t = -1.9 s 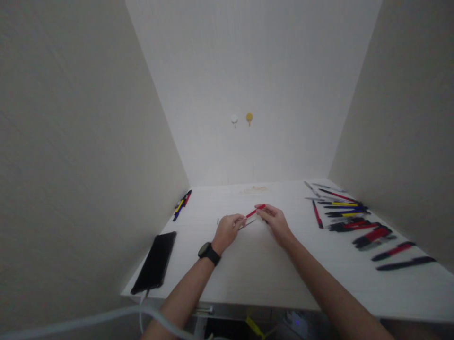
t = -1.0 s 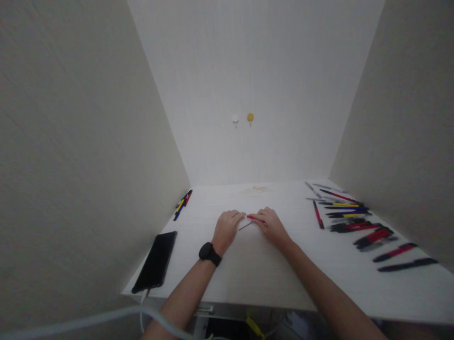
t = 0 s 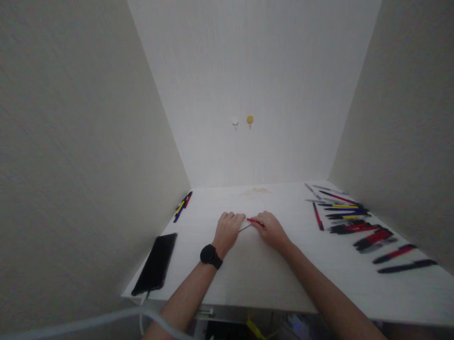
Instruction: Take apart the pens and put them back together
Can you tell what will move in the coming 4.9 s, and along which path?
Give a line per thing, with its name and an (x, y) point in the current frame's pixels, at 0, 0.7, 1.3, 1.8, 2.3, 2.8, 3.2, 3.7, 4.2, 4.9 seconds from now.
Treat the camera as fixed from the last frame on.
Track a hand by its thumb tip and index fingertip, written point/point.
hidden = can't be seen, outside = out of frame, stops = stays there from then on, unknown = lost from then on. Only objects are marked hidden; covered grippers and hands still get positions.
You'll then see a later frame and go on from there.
red pen barrel: (254, 221) (254, 221) (256, 211) (252, 216) (250, 218) (261, 208) (272, 203) (256, 214) (251, 218) (250, 220)
thin ink refill: (245, 228) (245, 228) (245, 228) (245, 228) (245, 228) (249, 225) (251, 231) (229, 210) (230, 210) (240, 214)
left hand: (242, 222)/(244, 221) (244, 221)/(245, 221) (237, 214)/(238, 213) (236, 214)/(238, 214) (239, 217)/(243, 212) (246, 222)/(244, 222) (248, 228)/(247, 231) (232, 210)/(231, 211) (232, 209)/(231, 210) (236, 211)/(244, 212)
right hand: (251, 222)/(249, 223) (251, 222)/(249, 223) (259, 212)/(263, 213) (256, 217)/(259, 218) (254, 219)/(251, 221) (261, 210)/(257, 210) (271, 205)/(270, 205) (258, 216)/(256, 217) (254, 219)/(251, 220) (253, 221)/(252, 222)

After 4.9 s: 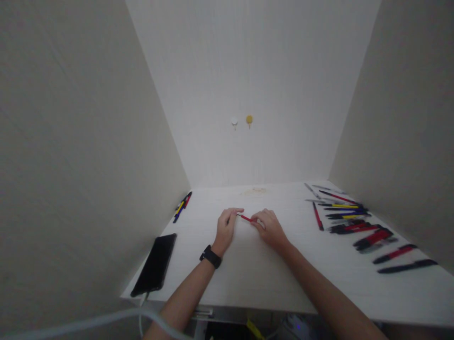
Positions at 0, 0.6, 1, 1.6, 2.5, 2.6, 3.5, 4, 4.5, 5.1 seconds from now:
red pen barrel: (250, 220) (252, 213) (254, 212) (254, 211) (251, 217) (251, 217) (252, 219) (250, 222) (258, 208) (257, 210)
thin ink refill: (239, 214) (243, 203) (245, 203) (245, 202) (240, 212) (240, 213) (239, 216) (240, 219) (252, 196) (250, 201)
small pen spring: hidden hidden hidden hidden (230, 210) (230, 210) (233, 214) (237, 217) hidden hidden
left hand: (235, 211)/(243, 212) (208, 208)/(213, 202) (218, 213)/(218, 215) (217, 221)/(218, 221) (225, 211)/(229, 211) (225, 211)/(229, 211) (230, 215)/(233, 215) (234, 217)/(238, 217) (230, 217)/(228, 219) (235, 219)/(233, 218)
right hand: (252, 221)/(251, 222) (257, 217)/(253, 217) (258, 215)/(255, 216) (258, 215)/(256, 215) (257, 218)/(254, 219) (257, 218)/(254, 219) (257, 219)/(255, 221) (255, 223)/(253, 225) (263, 214)/(260, 214) (261, 215)/(259, 215)

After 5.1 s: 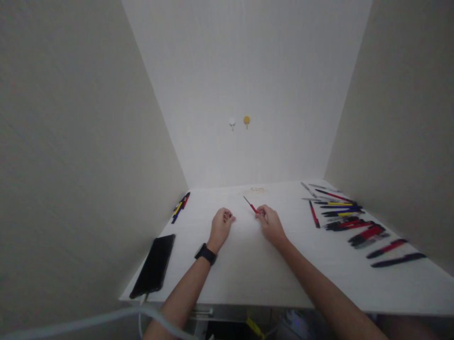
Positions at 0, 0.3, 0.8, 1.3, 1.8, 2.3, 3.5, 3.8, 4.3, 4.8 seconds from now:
red pen barrel: (255, 210) (255, 209) (254, 209) (252, 210) (251, 212) (249, 217) stops
thin ink refill: (248, 200) (249, 197) (247, 198) (245, 200) (242, 203) (237, 211) (236, 214) hidden hidden hidden
black pen grip tip: (228, 217) (233, 219) (247, 234) (232, 219) (224, 214) (222, 208) (227, 210) (231, 211) (232, 212) (234, 213)
left hand: (233, 218)/(232, 217) (237, 220)/(236, 217) (252, 239)/(248, 233) (237, 217)/(236, 216) (229, 212)/(233, 213) (222, 207)/(221, 207) (228, 208)/(226, 209) (232, 211)/(231, 211) (234, 213)/(233, 212) (236, 214)/(234, 213)
right hand: (259, 214)/(257, 214) (258, 215)/(257, 214) (257, 215)/(256, 214) (257, 215)/(255, 215) (255, 217)/(254, 217) (253, 219)/(251, 219) stops

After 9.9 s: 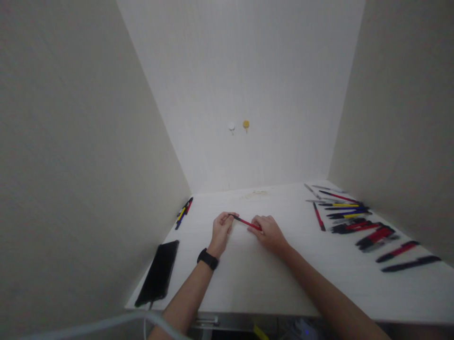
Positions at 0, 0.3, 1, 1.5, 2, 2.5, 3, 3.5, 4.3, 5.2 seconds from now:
red pen barrel: (250, 225) (250, 226) (248, 224) (243, 224) (241, 214) (240, 215) (241, 217) (241, 218) (243, 220) (244, 228)
black pen grip tip: (236, 217) (236, 219) (232, 216) (229, 216) (226, 212) (225, 213) (227, 214) (227, 214) (229, 215) (231, 217)
black pen clicker cap: hidden hidden (269, 225) (266, 224) (259, 220) (256, 222) (254, 222) (255, 221) (255, 224) hidden
left hand: (235, 216)/(236, 216) (237, 218)/(237, 218) (230, 213)/(231, 216) (224, 211)/(224, 215) (223, 210)/(223, 215) (222, 211)/(222, 216) (223, 210)/(223, 215) (223, 211)/(224, 216) (225, 211)/(225, 215) (230, 213)/(229, 219)
right hand: (249, 226)/(253, 228) (251, 227)/(254, 235) (271, 209)/(269, 215) (269, 224)/(269, 225) (265, 220)/(262, 220) (260, 223)/(258, 222) (256, 224)/(257, 223) (256, 224)/(257, 223) (255, 226)/(258, 224) (254, 238)/(257, 239)

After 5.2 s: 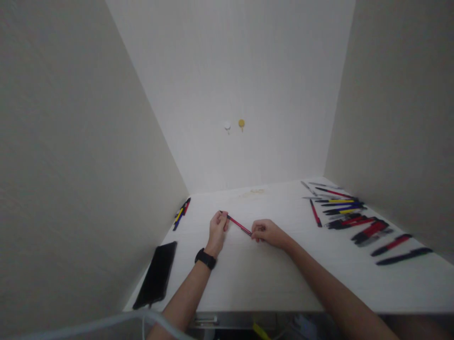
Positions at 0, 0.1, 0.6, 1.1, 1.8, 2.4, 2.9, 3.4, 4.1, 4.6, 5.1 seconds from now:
red pen barrel: (241, 227) (241, 227) (240, 226) (241, 226) (244, 232) (299, 207) (303, 211) (308, 215) stops
black pen grip tip: (228, 216) (228, 216) (226, 215) (227, 215) (233, 220) (295, 198) (300, 201) (305, 204) stops
black pen clicker cap: hidden hidden hidden hidden (255, 244) hidden hidden (311, 224) stops
red pen with black tip: (187, 206) (187, 206) (187, 206) (187, 206) (187, 206) (187, 206) (187, 206) (184, 206) (214, 214) (252, 223) (255, 218)
left hand: (228, 212)/(227, 218) (226, 211)/(226, 217) (223, 210)/(225, 214) (223, 210)/(226, 215) (233, 214)/(232, 220) (231, 214)/(236, 213) (232, 215)/(234, 219) (197, 211)/(191, 211) (205, 224)/(212, 219) (242, 228)/(247, 226) (235, 215)/(241, 221)
right hand: (252, 237)/(254, 237) (251, 236)/(254, 237) (249, 236)/(253, 238) (251, 235)/(253, 237) (249, 239)/(251, 241) (300, 208)/(303, 212) (293, 208)/(299, 208) (276, 216)/(278, 219) (256, 220)/(259, 229) (254, 218)/(253, 223) (258, 213)/(254, 221)

